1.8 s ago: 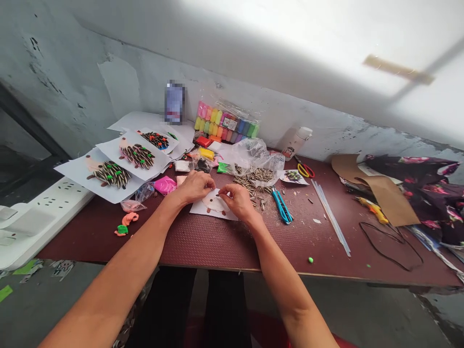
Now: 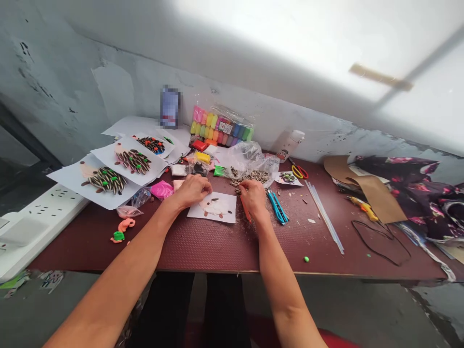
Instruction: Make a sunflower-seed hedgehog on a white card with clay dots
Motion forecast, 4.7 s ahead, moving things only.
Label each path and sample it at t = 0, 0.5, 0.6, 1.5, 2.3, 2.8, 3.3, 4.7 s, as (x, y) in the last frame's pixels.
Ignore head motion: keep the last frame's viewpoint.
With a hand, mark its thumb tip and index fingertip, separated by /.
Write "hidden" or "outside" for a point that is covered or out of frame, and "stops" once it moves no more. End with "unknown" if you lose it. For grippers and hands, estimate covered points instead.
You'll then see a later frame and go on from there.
sunflower seed: hidden (232, 182) (232, 183) (223, 180) (217, 190) (220, 190) (223, 184) (222, 181)
left hand: (207, 190)/(210, 193) (207, 190)/(211, 192) (207, 190)/(211, 192) (206, 191)/(209, 192) (199, 179)/(206, 181) (196, 175)/(203, 177) (194, 179)/(200, 181) (200, 184)/(203, 188)
right hand: (241, 185)/(237, 185) (233, 185)/(232, 185) (233, 185)/(231, 185) (227, 182)/(221, 181) (222, 187)/(214, 186) (224, 188)/(217, 186) (227, 186)/(220, 183) (224, 182)/(223, 183)

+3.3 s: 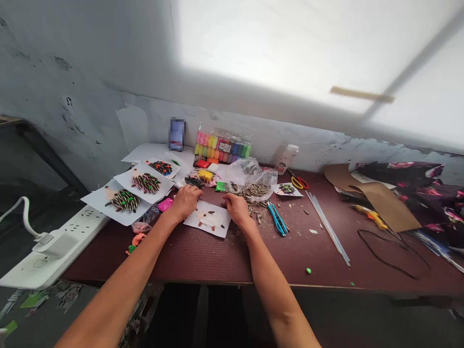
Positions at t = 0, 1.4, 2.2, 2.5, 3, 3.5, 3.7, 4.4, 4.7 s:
sunflower seed: (224, 198) (222, 195) (218, 205) (217, 206) stops
left hand: (197, 195)/(203, 197) (203, 199)/(205, 202) stops
right hand: (227, 200)/(221, 198) (224, 196)/(223, 197) (222, 205)/(218, 205) (221, 204)/(217, 204) (218, 205)/(214, 206) (217, 206)/(214, 208) (217, 206)/(214, 208) (237, 197)/(234, 197) (235, 196)/(231, 195)

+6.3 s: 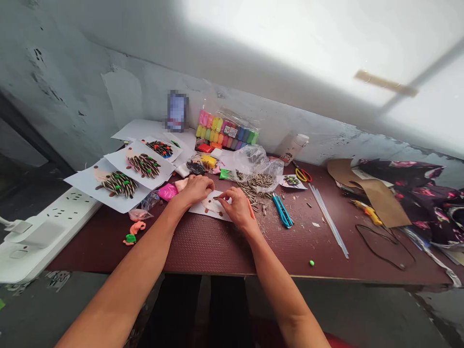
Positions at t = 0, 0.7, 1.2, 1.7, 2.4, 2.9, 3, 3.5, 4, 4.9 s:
sunflower seed: hidden hidden hidden hidden (238, 184) (216, 198) stops
right hand: (219, 198)/(218, 200) (219, 199)/(217, 202) (220, 199)/(218, 202) (243, 189)/(238, 190) (240, 187)/(237, 188) (220, 198)/(217, 200) (219, 200)/(217, 202) (217, 200)/(216, 203) (218, 199)/(216, 204) (247, 190)/(244, 191)

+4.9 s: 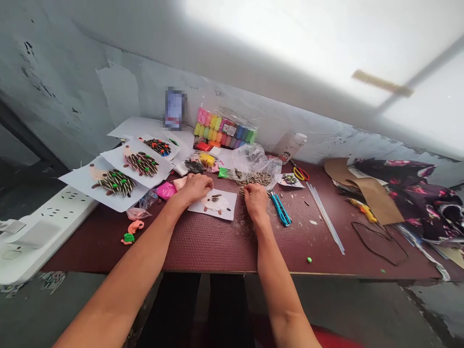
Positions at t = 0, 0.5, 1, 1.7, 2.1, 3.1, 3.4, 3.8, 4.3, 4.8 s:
sunflower seed: hidden (241, 189) (241, 184) (216, 196) stops
right hand: (246, 189)/(243, 190) (243, 191)/(240, 192) (242, 187)/(240, 187) (219, 196)/(216, 197) (218, 196)/(216, 198) (218, 197)/(216, 201) (218, 198)/(216, 201) (240, 188)/(236, 189) (245, 191)/(244, 192) (243, 186)/(240, 186)

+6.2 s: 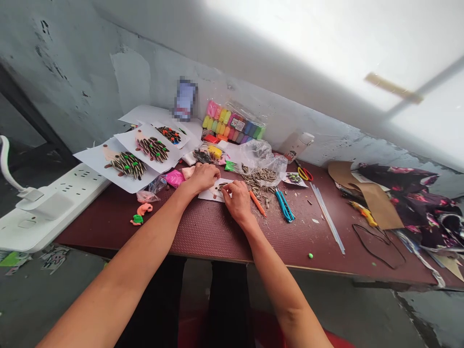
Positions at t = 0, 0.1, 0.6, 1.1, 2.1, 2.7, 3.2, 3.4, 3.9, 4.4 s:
sunflower seed: hidden hidden hidden hidden (246, 189) (243, 175) (240, 183) (240, 184) (239, 185) (233, 183)
right hand: (223, 189)/(221, 192) (223, 189)/(221, 192) (222, 189)/(221, 193) (236, 183)/(233, 186) (251, 191)/(247, 189) (246, 182)/(240, 175) (242, 182)/(239, 182) (242, 184)/(238, 183) (242, 187)/(237, 188) (234, 184)/(231, 183)

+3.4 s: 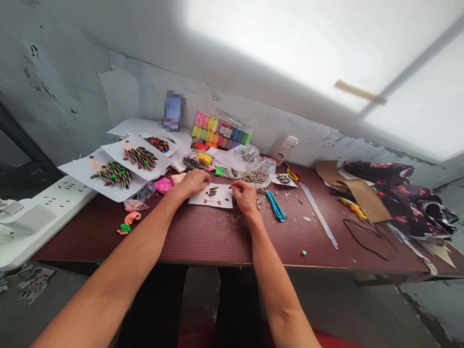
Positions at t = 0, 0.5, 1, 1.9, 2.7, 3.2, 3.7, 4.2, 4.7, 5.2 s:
sunflower seed: (231, 187) (230, 189) (223, 186) (214, 186) (208, 192) (208, 192) (208, 193) stops
right hand: (232, 187)/(229, 186) (232, 190)/(228, 191) (224, 187)/(221, 186) (215, 185)/(213, 187) (212, 192)/(210, 195) (211, 193)/(210, 195) (211, 193)/(210, 196) (210, 194)/(210, 198) (211, 194)/(210, 200) (222, 187)/(220, 191)

